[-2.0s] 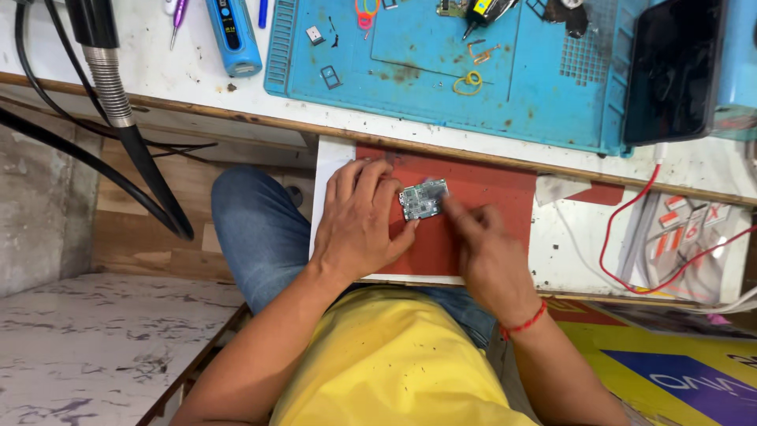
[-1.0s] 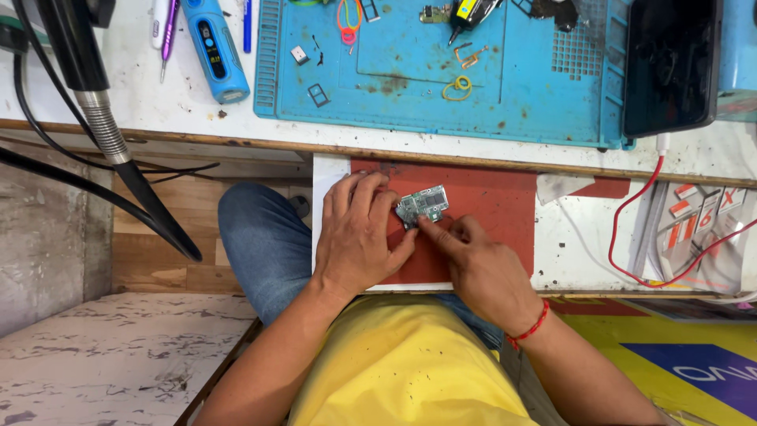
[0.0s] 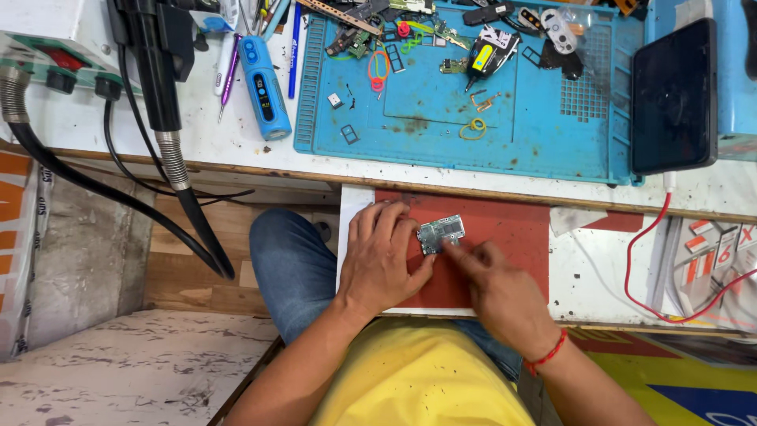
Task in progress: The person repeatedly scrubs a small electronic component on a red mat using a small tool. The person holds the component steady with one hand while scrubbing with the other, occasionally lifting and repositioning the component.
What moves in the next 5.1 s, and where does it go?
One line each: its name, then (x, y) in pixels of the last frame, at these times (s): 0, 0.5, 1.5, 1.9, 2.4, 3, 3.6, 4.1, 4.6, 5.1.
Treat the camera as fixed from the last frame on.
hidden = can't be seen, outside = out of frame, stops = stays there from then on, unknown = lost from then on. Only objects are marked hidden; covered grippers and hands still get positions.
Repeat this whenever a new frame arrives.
small green circuit board: (440, 234) (441, 238) (438, 237) (443, 234) (440, 236) (440, 245) (436, 237) (431, 238) stops
small grey cleaning brush: (438, 238) (445, 236) (454, 219) (435, 246) (432, 245) (449, 235) (448, 227) (443, 227) (441, 229) (445, 222)

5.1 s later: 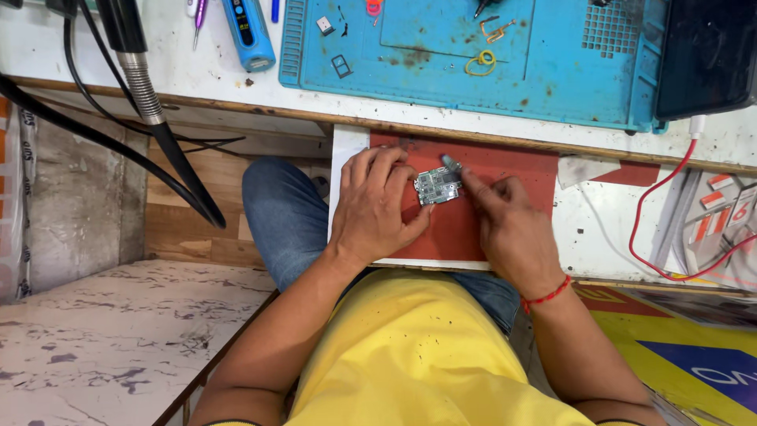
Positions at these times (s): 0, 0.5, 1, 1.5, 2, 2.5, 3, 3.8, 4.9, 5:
small grey cleaning brush: (453, 166) (453, 171) (451, 177) (440, 166) (447, 176) (451, 180) (449, 175) (443, 179) (456, 183) (465, 165)

